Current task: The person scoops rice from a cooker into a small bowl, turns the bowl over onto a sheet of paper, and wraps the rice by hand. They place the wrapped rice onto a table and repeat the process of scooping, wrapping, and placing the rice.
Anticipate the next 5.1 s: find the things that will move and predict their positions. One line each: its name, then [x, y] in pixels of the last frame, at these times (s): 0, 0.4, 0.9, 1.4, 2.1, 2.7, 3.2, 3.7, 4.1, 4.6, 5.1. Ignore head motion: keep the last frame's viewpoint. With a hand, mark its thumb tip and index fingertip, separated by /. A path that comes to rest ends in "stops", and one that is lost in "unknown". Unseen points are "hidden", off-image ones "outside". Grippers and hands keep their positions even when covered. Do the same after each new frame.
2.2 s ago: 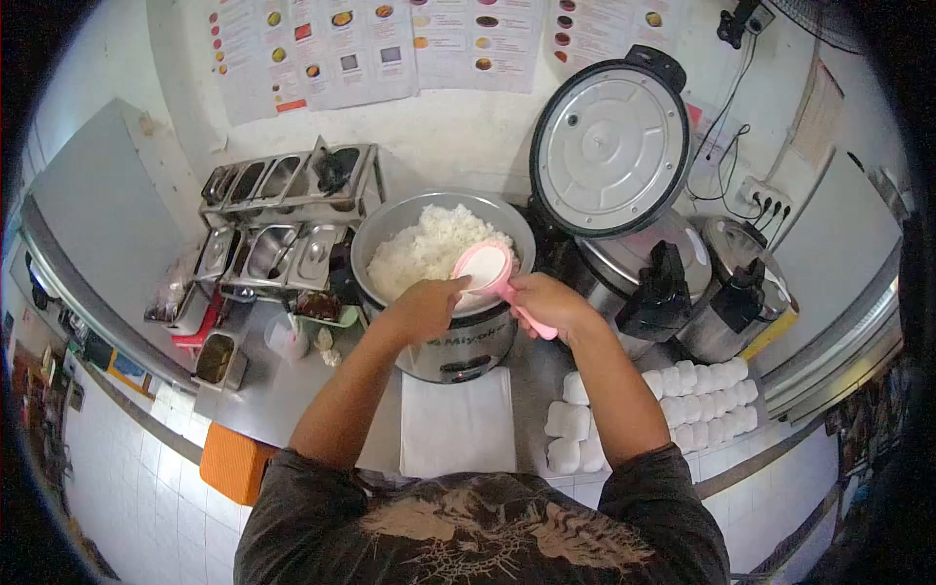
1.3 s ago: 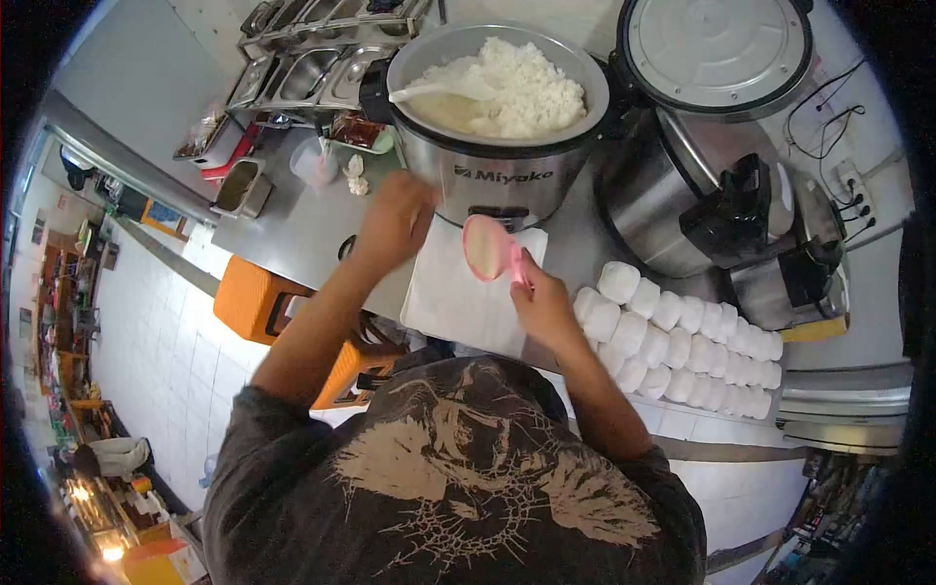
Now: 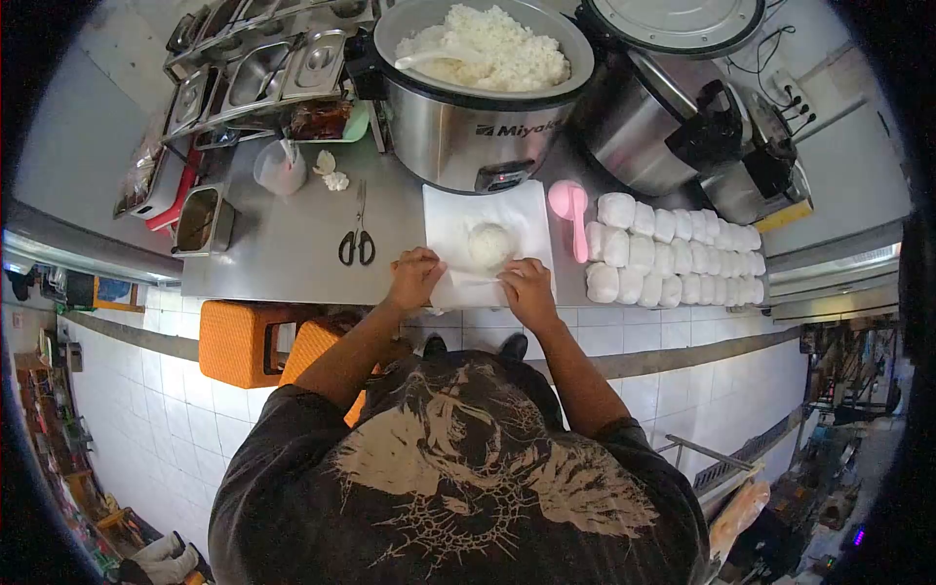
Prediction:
rice portion with white paper wrapper: [488, 246] [491, 246] [497, 267] [489, 269] [492, 258] stops
left hand: [445, 274]/[441, 269] [445, 289]/[457, 274] [445, 277]/[441, 285] [437, 273]/[432, 271] [472, 248]/[473, 237] [449, 251]/[450, 247] [486, 306]/[494, 268] [467, 296]/[479, 266] [478, 261]/[477, 257] [465, 292]/[476, 273] [469, 273]/[474, 268]
right hand: [502, 288]/[502, 275] [538, 288]/[536, 281] [534, 262]/[541, 256] [516, 290]/[510, 272] [517, 271]/[509, 241] [514, 240]/[499, 234] [501, 296]/[508, 263] [509, 309]/[510, 272] [519, 267]/[520, 259] [522, 293]/[520, 279] [523, 279]/[519, 273]

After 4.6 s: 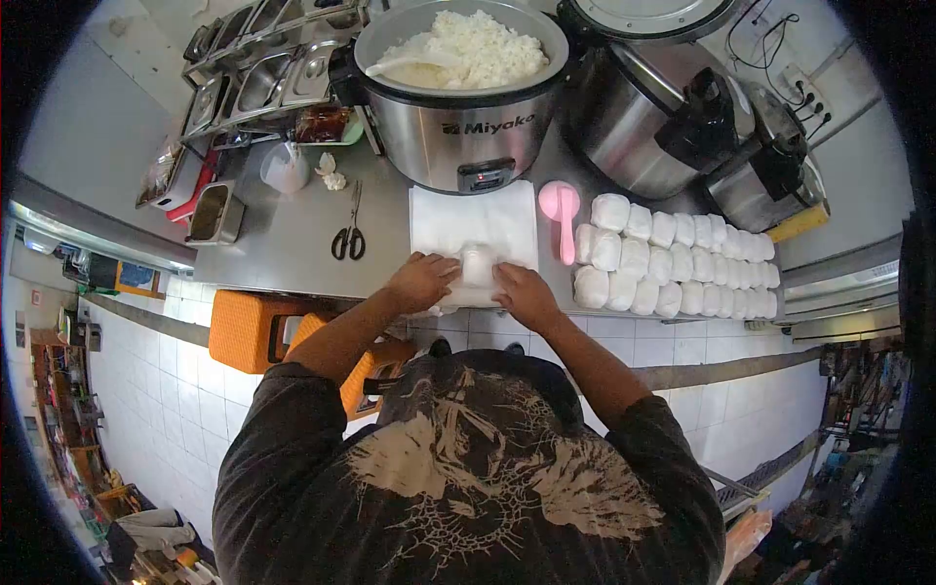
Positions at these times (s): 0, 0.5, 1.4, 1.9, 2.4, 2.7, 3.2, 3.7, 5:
pink rice scoop: [559, 203] [559, 203] [559, 203] [559, 203] [559, 203] [559, 203] [560, 198] [488, 7] [508, 45]
white rice paddle: [412, 60] [412, 60] [412, 60] [412, 60] [412, 60] [412, 60] [438, 52] [356, 33] [484, 41]
rice portion with white paper wrapper: [477, 265] [478, 261] [509, 287] [627, 307] [740, 271] [719, 260] [703, 255] hidden hidden
left hand: [443, 289]/[456, 271] [450, 271]/[455, 266] [503, 282]/[500, 267] [608, 307]/[619, 284] [575, 290]/[569, 291] [502, 269]/[501, 269] [420, 59]/[417, 45] [328, 58]/[330, 61] [452, 55]/[466, 44]
right hand: [500, 292]/[498, 278] [504, 279]/[499, 272] [527, 283]/[532, 276] [647, 315]/[635, 290] [735, 267]/[749, 268] [718, 256]/[723, 261] [546, 227]/[559, 200] [526, 10]/outside [524, 75]/[522, 82]

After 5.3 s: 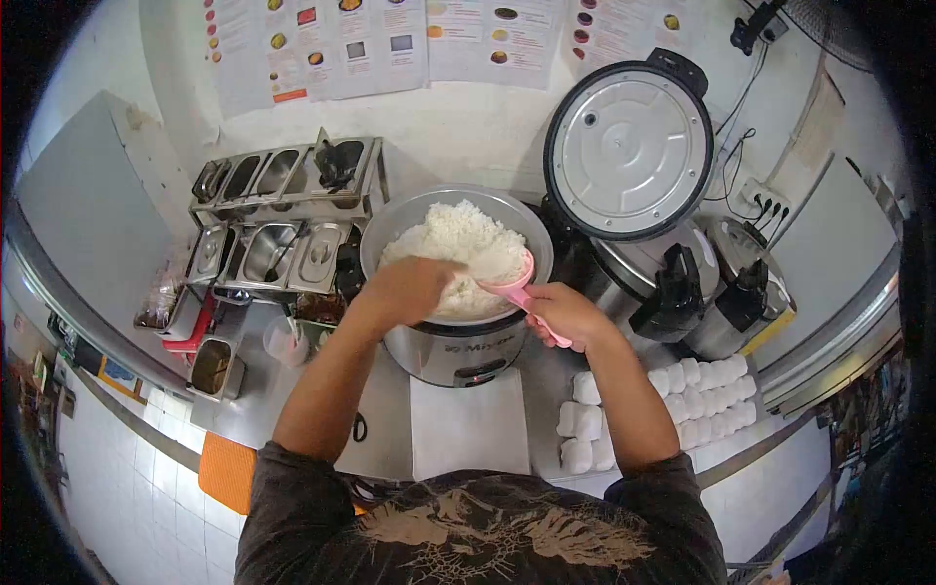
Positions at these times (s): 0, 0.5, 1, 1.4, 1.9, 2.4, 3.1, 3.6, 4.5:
pink rice scoop: [509, 273] [505, 276] [502, 276] [495, 286] [509, 333] [475, 429] [545, 393] [555, 388] [464, 433]
white rice paddle: [488, 265] [494, 258] [492, 267] [480, 272] [425, 251] [418, 291] stops
rice portion with white paper wrapper: hidden hidden hidden hidden [507, 329] [472, 447] [467, 427] [472, 434] [464, 449]
left hand: [444, 275]/[458, 262] [459, 279]/[474, 262] [462, 272]/[474, 257] [446, 284]/[461, 265] [426, 272]/[419, 255] [430, 470]/[440, 451] [422, 452]/[423, 446] [431, 471]/[429, 447] [438, 480]/[446, 464]
right hand: [526, 305]/[521, 312] [513, 307]/[511, 316] [520, 308]/[515, 315] [510, 311]/[503, 317] [541, 372]/[527, 364] [508, 450]/[488, 434] [540, 425]/[554, 394] [489, 480]/[494, 455] [491, 453]/[487, 425]

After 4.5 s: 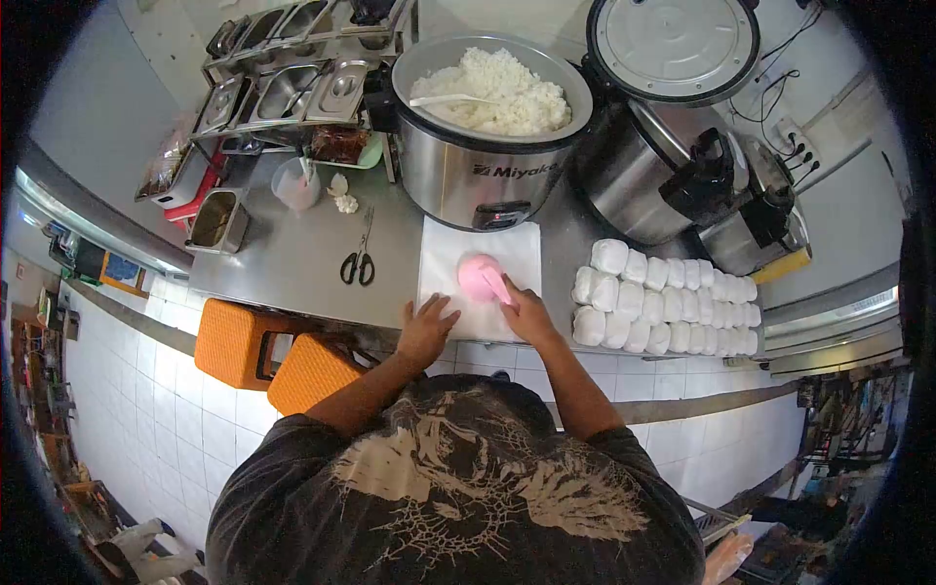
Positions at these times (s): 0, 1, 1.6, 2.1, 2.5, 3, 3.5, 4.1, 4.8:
pink rice scoop: [480, 276] [475, 273] [554, 250] [573, 246] stops
rice portion with white paper wrapper: [477, 298] [478, 297] [477, 272] [482, 281] [482, 296] [483, 290] [481, 286] [484, 300] [487, 296]
left hand: [446, 331]/[455, 313] [446, 331]/[456, 317] [430, 311]/[433, 304] [436, 321]/[436, 317] [438, 298]/[434, 298] [448, 259]/[446, 242] [453, 269]/[454, 265] [474, 334]/[474, 295] [470, 292]/[469, 281]
right hand: [505, 305]/[504, 273] [499, 296]/[497, 268] [553, 278]/[572, 253] [529, 313]/[525, 296] [535, 303]/[539, 302] [488, 339]/[485, 310] [493, 315]/[493, 287] [487, 323]/[500, 292] [508, 293]/[510, 285]

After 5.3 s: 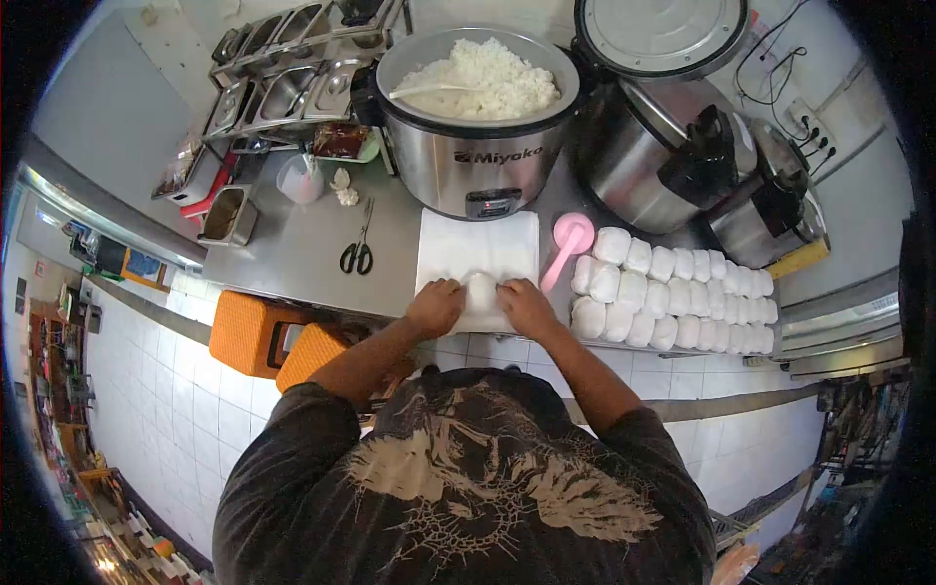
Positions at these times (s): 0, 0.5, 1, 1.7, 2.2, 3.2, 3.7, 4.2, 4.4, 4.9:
pink rice scoop: [573, 234] [573, 234] [573, 234] [573, 234] [573, 234] [573, 234] [581, 210] [589, 78] [518, 69] [460, 91]
white rice paddle: [433, 88] [433, 88] [433, 88] [433, 88] [433, 88] [433, 88] [433, 55] [383, 77] [388, 83] [396, 77]
rice portion with white paper wrapper: [480, 291] [480, 286] [483, 289] [548, 319] [645, 344] hidden hidden hidden hidden hidden
left hand: [458, 308]/[460, 299] [459, 293]/[464, 279] [461, 290]/[466, 274] [539, 313]/[544, 295] [631, 336]/[620, 298] [468, 123]/[463, 119] [418, 61]/[421, 56] [359, 108]/[357, 102] [366, 112]/[365, 105] [369, 110]/[368, 103]
right hand: [503, 309]/[501, 296] [505, 297]/[502, 292] [502, 297]/[504, 291] [568, 318]/[576, 303] [674, 350]/[665, 327] [597, 262]/[596, 250] [566, 239]/[582, 226] [593, 99]/[606, 85] [538, 64]/[548, 63] [461, 86]/[472, 87]

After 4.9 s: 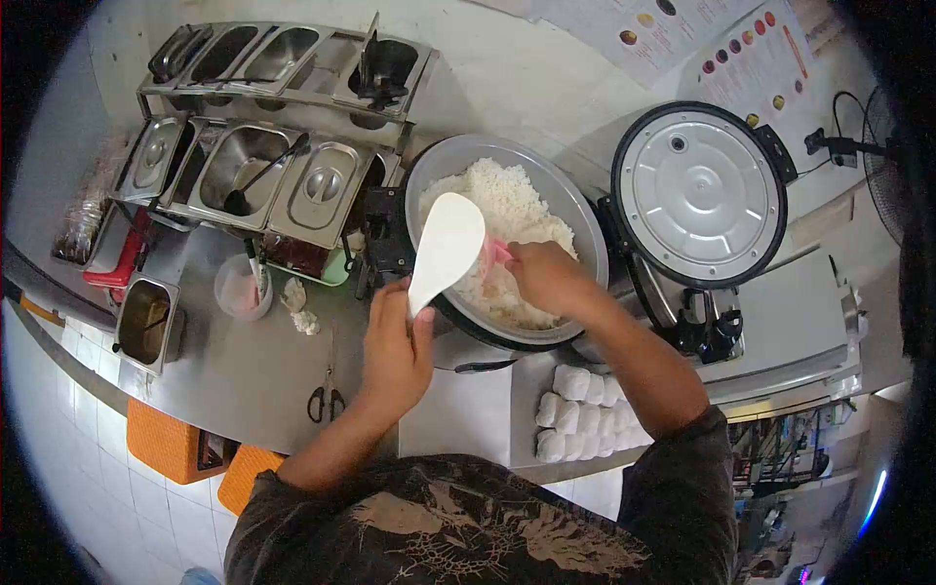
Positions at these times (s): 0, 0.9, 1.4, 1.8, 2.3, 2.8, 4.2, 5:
pink rice scoop: [493, 253] [584, 304] [603, 307] [610, 341] [494, 429] [538, 402] stops
white rice paddle: [448, 244] [577, 295] [559, 253] [521, 262] [478, 284] stops
rice portion with white paper wrapper: hidden hidden [600, 298] [606, 333] [463, 426] [460, 422] [466, 429] [457, 433]
left hand: [425, 312]/[413, 289] [552, 335]/[560, 306] [546, 311]/[550, 276] [513, 308]/[507, 276] [421, 461]/[425, 437] [418, 451]/[419, 437] [422, 452]/[425, 446] [406, 446]/[399, 444]
right hand: [508, 261]/[511, 254] [600, 348]/[582, 335] [611, 346]/[596, 345] [623, 385]/[606, 362] [516, 441]/[514, 422] [529, 430]/[543, 406] [510, 448]/[528, 427] [502, 440]/[510, 432]

